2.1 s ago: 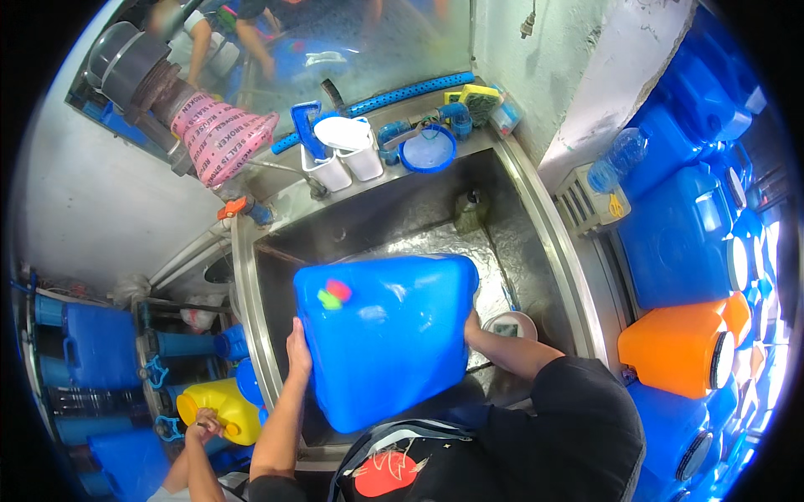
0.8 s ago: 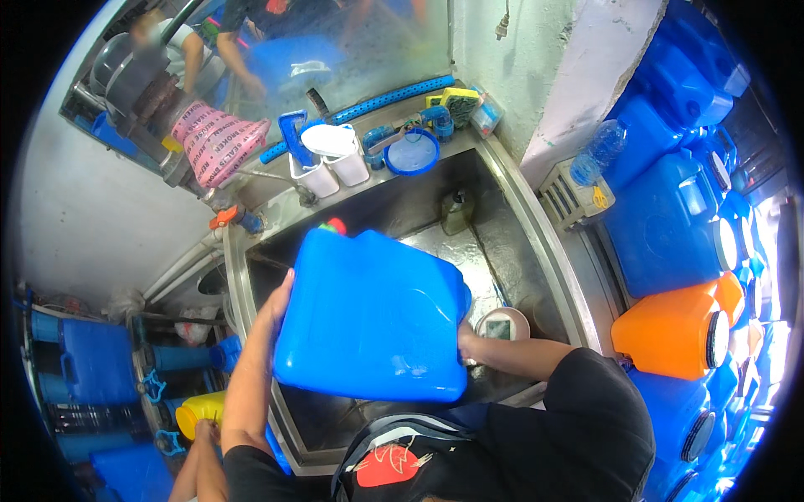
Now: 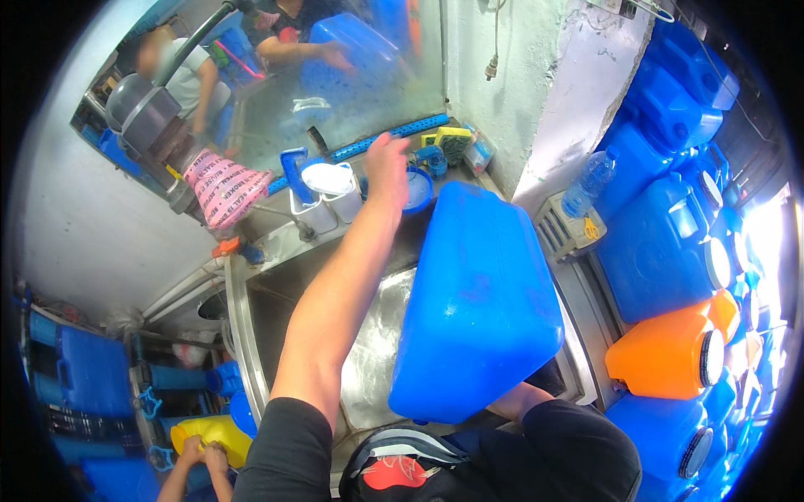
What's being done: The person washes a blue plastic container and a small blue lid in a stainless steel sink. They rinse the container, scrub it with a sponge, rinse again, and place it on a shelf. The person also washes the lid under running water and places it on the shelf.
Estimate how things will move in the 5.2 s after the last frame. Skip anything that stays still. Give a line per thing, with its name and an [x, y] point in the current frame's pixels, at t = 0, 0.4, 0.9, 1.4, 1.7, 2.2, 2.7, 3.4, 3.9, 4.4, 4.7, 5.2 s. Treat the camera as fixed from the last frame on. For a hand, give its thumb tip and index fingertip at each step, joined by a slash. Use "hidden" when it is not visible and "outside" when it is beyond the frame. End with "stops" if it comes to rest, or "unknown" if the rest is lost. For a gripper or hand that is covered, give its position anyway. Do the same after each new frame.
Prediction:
blue plastic jerrycan with white label and red tap: [475, 304] [412, 318] [365, 389] [394, 431] [416, 434] [574, 461] outside outside hidden outside outside outside
left hand: [405, 137]/[393, 133] [353, 342]/[368, 279] [168, 455]/[176, 335] outside/[140, 386] outside/[142, 387] [211, 438]/[260, 354] outside outside/[568, 480] outside/[567, 475] outside/[566, 477] outside/[550, 475] [495, 454]/[507, 429]
right hand: [449, 344]/[440, 349] [456, 327]/[439, 334] [509, 309]/[487, 305] [544, 351]/[533, 342] [564, 366]/[555, 353] [676, 452]/[688, 429] unknown

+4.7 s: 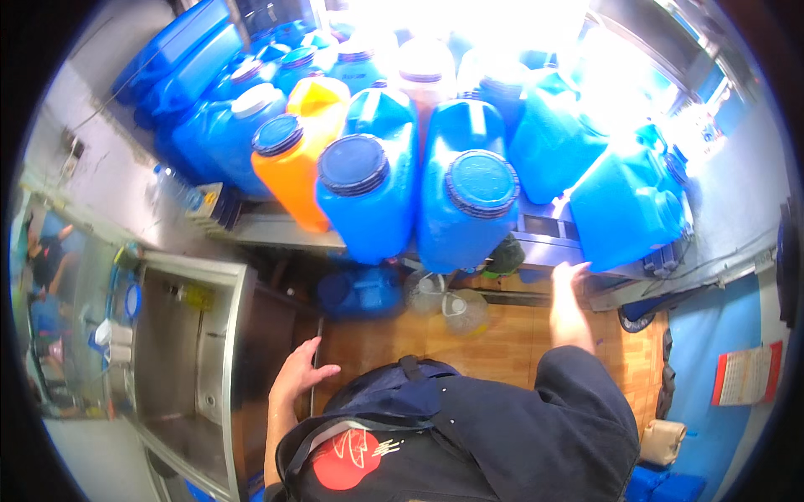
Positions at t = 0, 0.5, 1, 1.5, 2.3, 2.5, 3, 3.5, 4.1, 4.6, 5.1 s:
round blue screw lid: [132, 300] [132, 300] [132, 300] [132, 300] [132, 301] [139, 317] [172, 365] [169, 383] [177, 376] [173, 384] [182, 383]
translucent round lid liner: [132, 300] [132, 300] [132, 300] [132, 300] [133, 302] [139, 316] hidden hidden hidden hidden [182, 384]
yellow and green sponge: hidden hidden hidden hidden [221, 328] [221, 328] [221, 328] [266, 326] [156, 385] [148, 370] [153, 381]
left hand: [339, 372]/[317, 337] [234, 364]/[222, 345] [202, 406]/[186, 391] [200, 399]/[185, 384] [208, 421]/[199, 421] [201, 406]/[189, 404] [172, 373]/[179, 369] [168, 398]/[170, 383] [177, 387]/[179, 376] [167, 396]/[169, 384] [175, 385]/[182, 376]
right hand: [566, 261]/[594, 262] [252, 377]/[243, 373] [204, 360]/[207, 343] [218, 364]/[229, 343] [149, 309]/[140, 306] [157, 321]/[151, 317] [202, 343]/[209, 350] [288, 328]/[282, 326] [179, 387]/[171, 385] [172, 375]/[163, 370] [177, 384]/[169, 373]

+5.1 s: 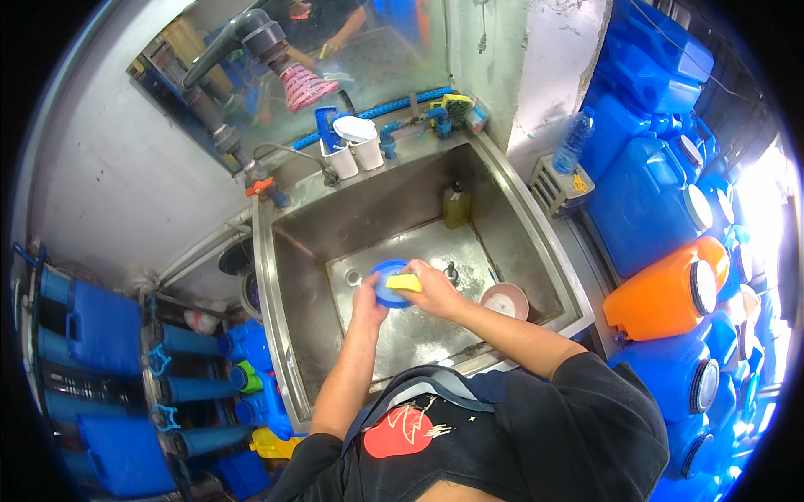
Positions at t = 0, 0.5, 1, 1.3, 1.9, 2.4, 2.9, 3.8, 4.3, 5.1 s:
round blue screw lid: [394, 284] [396, 281] [300, 226] [301, 239] [388, 232] [375, 248] [361, 251] [372, 233] [376, 253] [391, 235]
translucent round lid liner: [392, 284] [394, 279] [302, 225] [303, 239] [388, 230] hidden hidden [364, 231] [374, 251] [325, 199]
yellow and green sponge: [403, 282] [391, 279] [503, 316] [492, 315] stops
left hand: [374, 266]/[390, 268] [378, 262]/[386, 266] [290, 217]/[258, 199] [295, 231]/[295, 232] [390, 247]/[386, 223] [369, 233]/[378, 230] [372, 240]/[347, 234] [348, 224]/[361, 220] [351, 235]/[366, 238] [382, 210]/[381, 206]
right hand: [401, 292]/[403, 271] [390, 281]/[392, 269] [486, 315]/[483, 301] [435, 304]/[429, 288] [375, 205]/[385, 195] [376, 244]/[377, 229] [388, 240]/[374, 226] [369, 217]/[368, 197] [372, 252]/[367, 239] [354, 214]/[354, 204]

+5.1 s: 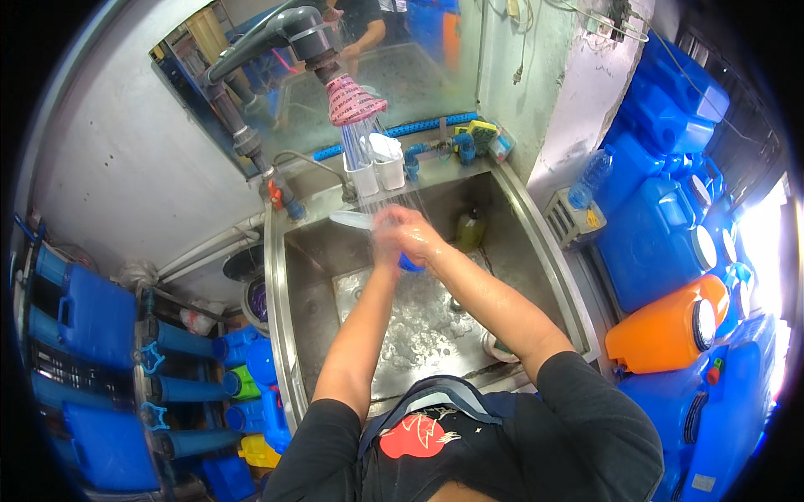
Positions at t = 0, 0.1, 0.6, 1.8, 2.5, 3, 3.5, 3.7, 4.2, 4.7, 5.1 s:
round blue screw lid: [408, 259] [404, 257] [403, 259] [406, 269] [380, 266] [377, 254] [371, 262] [379, 260] [400, 241] [373, 247] [370, 227]
translucent round lid liner: [357, 221] [366, 229] [364, 233] [389, 271] [393, 262] [396, 254] [365, 212] [365, 211] [371, 216] [378, 222] [384, 226]
left hand: [398, 231]/[396, 226] [388, 233]/[394, 229] [377, 246]/[390, 242] [362, 251]/[380, 244] [361, 230]/[382, 227] [394, 260]/[359, 218] [335, 259]/[362, 237] [347, 252]/[373, 230] [390, 223]/[384, 206] [335, 212]/[343, 219] [265, 191]/[275, 198]
right hand: [377, 236]/[378, 226] [381, 216]/[380, 209] [382, 227]/[369, 222] [379, 263]/[364, 237] [376, 255]/[378, 226] [408, 223]/[375, 233] [395, 177]/[352, 189] [400, 173]/[347, 183] [391, 215]/[380, 211] [376, 231]/[368, 222] [363, 267]/[379, 205]

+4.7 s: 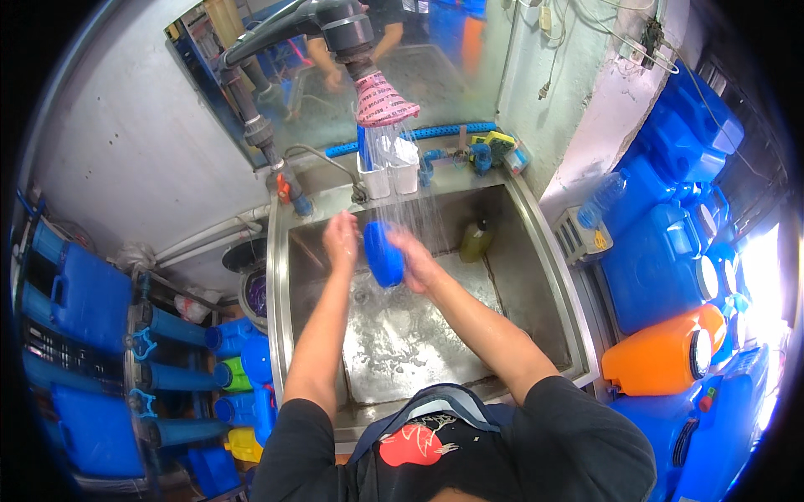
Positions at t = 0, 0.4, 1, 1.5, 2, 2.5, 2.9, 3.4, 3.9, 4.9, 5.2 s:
round blue screw lid: [383, 254] [383, 233] [433, 247] [422, 285] [472, 290] [463, 311] [461, 300] [473, 283] [449, 311] [438, 345] [434, 351]
translucent round lid liner: [392, 228] [398, 234] [452, 236] [476, 309] hidden hidden hidden hidden hidden hidden hidden
left hand: [344, 212]/[351, 220] [272, 184]/[282, 191] [405, 257]/[381, 204] [436, 326]/[419, 268] [466, 325]/[477, 263] [470, 143]/[464, 138] [452, 150]/[435, 147] [475, 300]/[484, 244] [468, 336]/[447, 266] [390, 310]/[414, 292] [392, 311]/[433, 307]
right hand: [388, 237]/[380, 227] [372, 274]/[394, 211] [448, 239]/[448, 220] [480, 303]/[472, 289] [477, 284]/[466, 273] [467, 313]/[464, 297] [466, 303]/[467, 288] [488, 268]/[468, 264] [484, 294]/[447, 289] [447, 360]/[454, 327] [450, 372]/[453, 336]

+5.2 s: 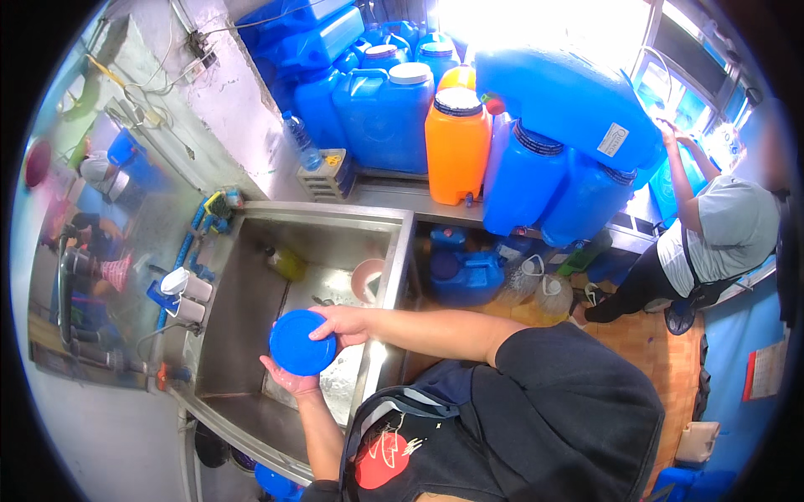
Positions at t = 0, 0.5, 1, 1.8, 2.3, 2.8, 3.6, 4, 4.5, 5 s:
blue plastic jerrycan with white label and red tap: [569, 105] [569, 105] [569, 105] [556, 102] [556, 102] [548, 104] [555, 103] [558, 102] [552, 103] [545, 100]
round blue screw lid: [303, 343] [354, 307] [560, 249] [637, 150] [640, 154] [629, 150] [640, 150] [636, 150] [638, 143] [630, 136]
left hand: [259, 355]/[277, 325] [293, 316]/[328, 286] [581, 266]/[566, 222] [593, 90]/[561, 60] [576, 83]/[552, 56] [592, 96]/[557, 58] [593, 96]/[553, 59] unknown
right hand: [310, 338]/[296, 322] [366, 313]/[349, 288] [583, 229]/[547, 222] [657, 132]/[645, 124] [634, 152]/[646, 131] [647, 125]/[640, 131] [620, 167]/[644, 135] [647, 141]/[641, 126] [633, 160]/[639, 125] [645, 127]/[638, 112]

